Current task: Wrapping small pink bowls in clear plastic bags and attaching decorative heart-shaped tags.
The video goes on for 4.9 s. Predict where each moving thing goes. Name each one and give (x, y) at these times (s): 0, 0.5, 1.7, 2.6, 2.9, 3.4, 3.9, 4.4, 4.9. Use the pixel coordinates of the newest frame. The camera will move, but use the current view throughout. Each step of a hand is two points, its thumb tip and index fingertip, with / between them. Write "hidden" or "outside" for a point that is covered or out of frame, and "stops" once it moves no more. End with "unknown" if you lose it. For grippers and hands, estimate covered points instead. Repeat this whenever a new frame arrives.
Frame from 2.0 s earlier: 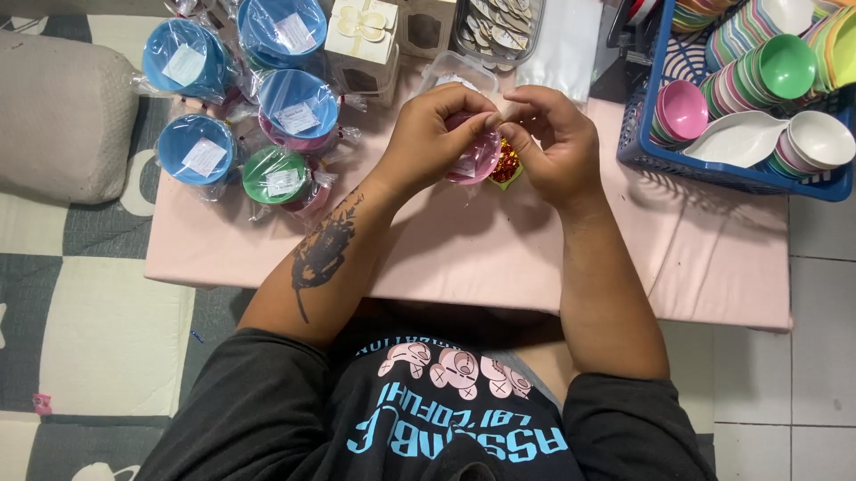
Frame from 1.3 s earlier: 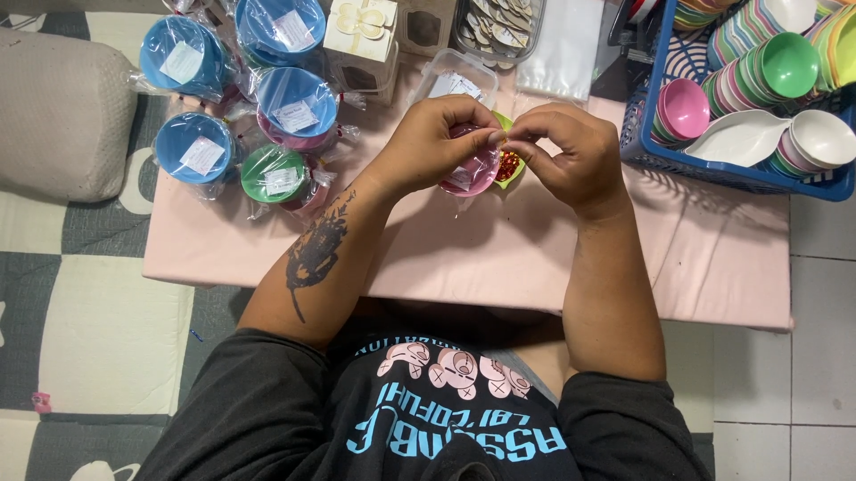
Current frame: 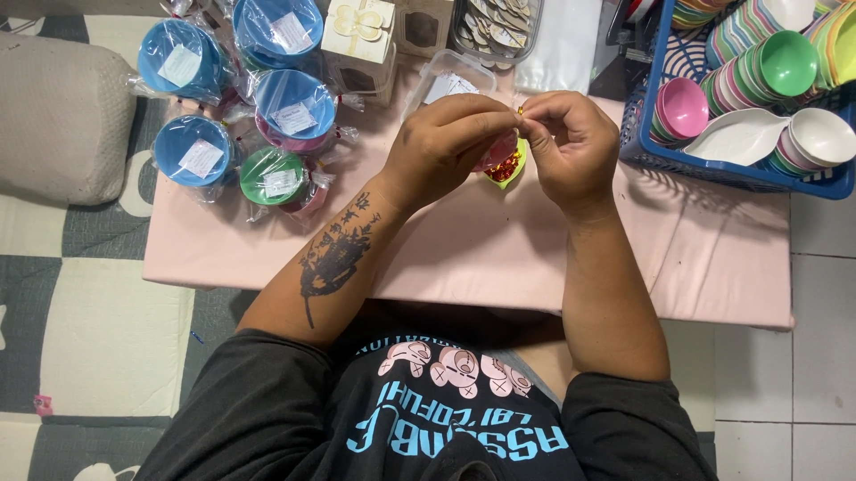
pink bowl wrapped in clear bag with label: (495, 147) (494, 151) (482, 162) (474, 163) (473, 164) (471, 167) (469, 170) (469, 169) (479, 145)
left hand: (506, 132)/(518, 121) (503, 127)/(514, 117) (504, 132)/(503, 116) (503, 152)/(496, 117) (500, 154)/(496, 121) (497, 140)/(502, 132) (492, 142)/(505, 133) (492, 142)/(503, 137) (495, 140)/(494, 127)
right hand: (519, 117)/(529, 116) (519, 121)/(529, 122) (508, 132)/(521, 130) (510, 141)/(511, 116) (506, 141)/(511, 135) (505, 140)/(508, 142) (513, 146)/(517, 135) (508, 143)/(517, 144) (516, 130)/(525, 121)

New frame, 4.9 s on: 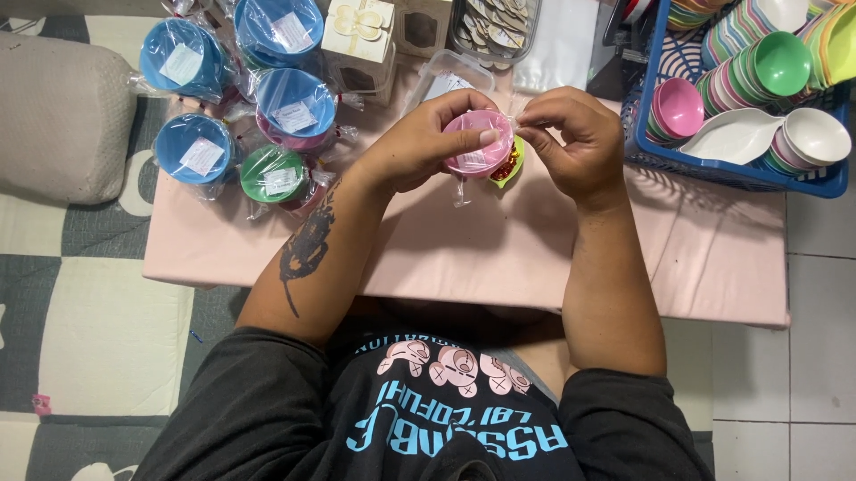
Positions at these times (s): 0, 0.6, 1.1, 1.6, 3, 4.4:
pink bowl wrapped in clear bag with label: (477, 143) (487, 128) (483, 131) (336, 179) (259, 170) (256, 168)
left hand: (494, 138)/(492, 125) (513, 157)/(505, 84) (502, 153)/(487, 125) (372, 200)/(348, 188) (267, 190)/(258, 191) (490, 83)/(484, 91)
right hand: (514, 127)/(523, 120) (529, 111)/(533, 114) (550, 94)/(559, 69) (552, 89)/(559, 68) (544, 94)/(553, 69) (542, 129)/(531, 106)

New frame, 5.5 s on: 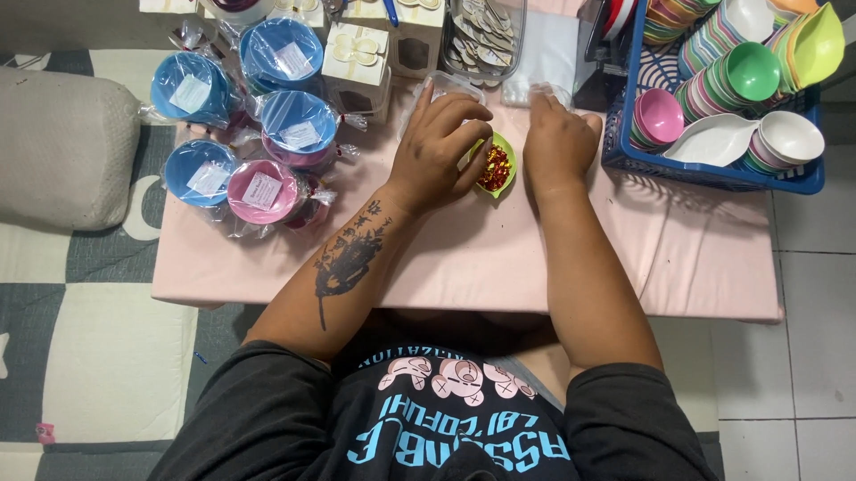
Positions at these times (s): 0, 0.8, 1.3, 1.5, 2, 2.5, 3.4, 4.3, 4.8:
clear plastic bag: (540, 64) (493, 147) (487, 109) (484, 109) (477, 113) (469, 112) (477, 102) (493, 98) (534, 95)
left hand: (488, 138)/(486, 138) (492, 158)/(505, 119) (484, 118)/(478, 94) (493, 132)/(487, 117) (468, 105)/(460, 121) (472, 107)/(460, 120) (490, 133)/(489, 110) (480, 109)/(491, 88) (353, 291)/(354, 270)
right hand: (546, 113)/(535, 93) (499, 143)/(492, 144) (498, 123)/(503, 107) (511, 115)/(522, 100) (505, 134)/(503, 129) (510, 119)/(497, 116) (514, 145)/(500, 87) (517, 142)/(474, 117) (534, 102)/(514, 128)

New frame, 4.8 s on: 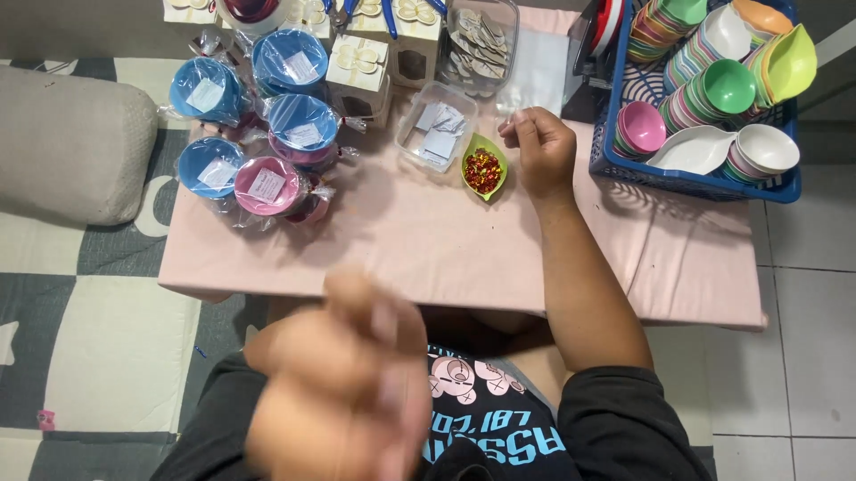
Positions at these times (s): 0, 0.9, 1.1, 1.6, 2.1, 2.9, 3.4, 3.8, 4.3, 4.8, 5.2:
small pink bowl: (642, 127) (642, 127) (642, 127) (642, 127) (640, 123) (636, 118) (642, 119) (627, 86) (512, 130) (514, 125) (519, 121)
clear plastic bag: (511, 96) (507, 88) (497, 87) (453, 87) (436, 92) (443, 94) stops
left hand: (340, 263)/(340, 242) (511, 317)/(527, 292) (491, 135)/(479, 161) (492, 128)/(497, 105) (457, 108)/(471, 111) (460, 113)/(474, 116) (461, 112)/(476, 117) (450, 102)/(467, 113) (449, 97)/(460, 111) (449, 97)/(468, 109) (453, 100)/(474, 112)
right hand: (523, 110)/(504, 134) (524, 109)/(500, 111) (527, 111)/(515, 87) (499, 129)/(500, 88) (583, 106)/(581, 98) (641, 134)/(634, 131) (658, 131)/(654, 110) (627, 109)/(623, 99) (521, 163)/(513, 157) (523, 161)/(514, 154) (526, 154)/(517, 146)

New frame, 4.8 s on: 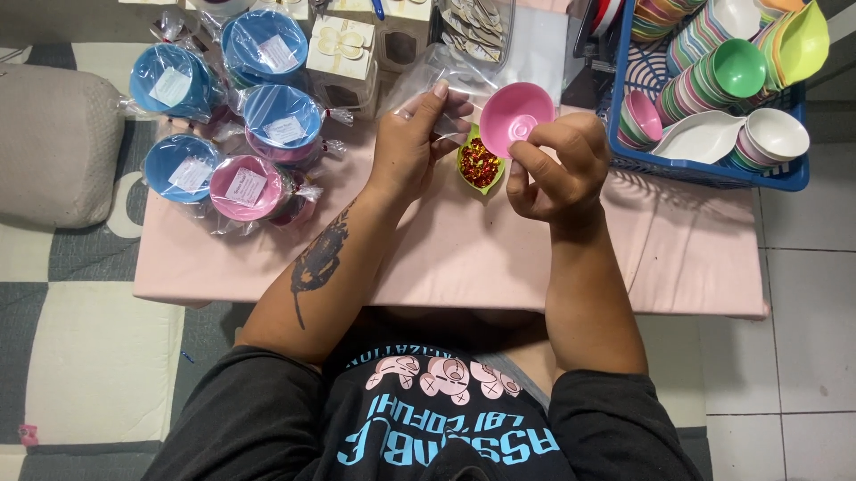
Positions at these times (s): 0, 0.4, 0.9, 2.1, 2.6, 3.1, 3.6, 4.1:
small pink bowl: (516, 119) (521, 113) (496, 114) (479, 119) (455, 136) (465, 122) (451, 123) (469, 128)
clear plastic bag: (435, 86) (438, 84) (442, 91) (451, 62) (423, 90) (439, 89) (429, 98) (461, 114)
left hand: (442, 86)/(463, 98) (447, 89)/(469, 101) (461, 98)/(472, 106) (477, 113)/(486, 122) (433, 87)/(459, 65) (470, 112)/(477, 71) (431, 90)/(454, 58) (482, 125)/(468, 66)
right hand: (525, 157)/(516, 149) (527, 148)/(518, 140) (507, 148)/(497, 142) (487, 139)/(488, 126) (463, 167)/(473, 138) (467, 151)/(489, 110) (490, 134)/(492, 123) (513, 121)/(523, 108)

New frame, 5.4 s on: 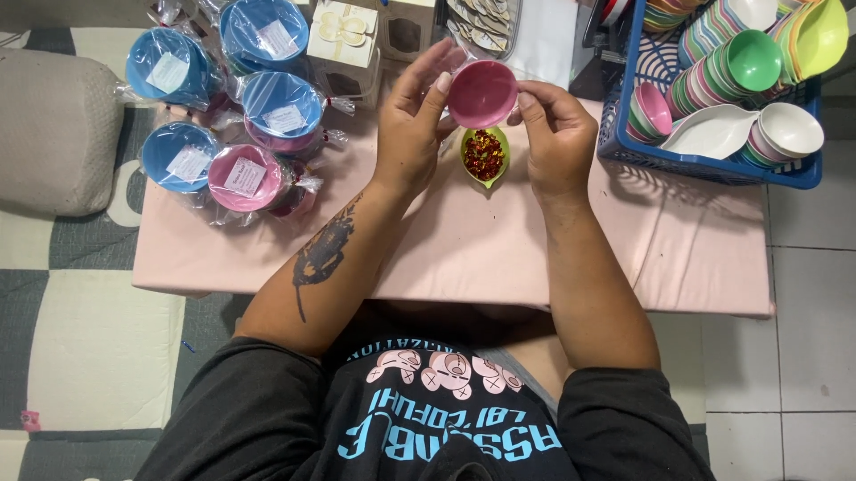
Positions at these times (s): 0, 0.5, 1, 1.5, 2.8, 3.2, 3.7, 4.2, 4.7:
small pink bowl: (481, 94) (485, 97) (483, 108) (489, 104) (465, 112) (485, 86) (463, 95) (385, 60) (376, 61)
clear plastic bag: (481, 88) (484, 89) (483, 100) (486, 96) (469, 109) (483, 89) (464, 96) (389, 68) (382, 67)
left hand: (446, 79)/(444, 44) (441, 76)/(447, 55) (459, 83)/(464, 66) (454, 80)/(457, 51) (480, 103)/(467, 67) (493, 131)/(449, 36) (495, 137)/(447, 34) (422, 79)/(370, 30) (412, 81)/(355, 34)
right hand: (523, 96)/(517, 82) (514, 104)/(520, 87) (514, 109)/(504, 96) (510, 115)/(502, 110) (520, 99)/(518, 105) (545, 91)/(545, 100) (522, 105)/(521, 111) (467, 130)/(458, 115) (422, 161)/(421, 146)

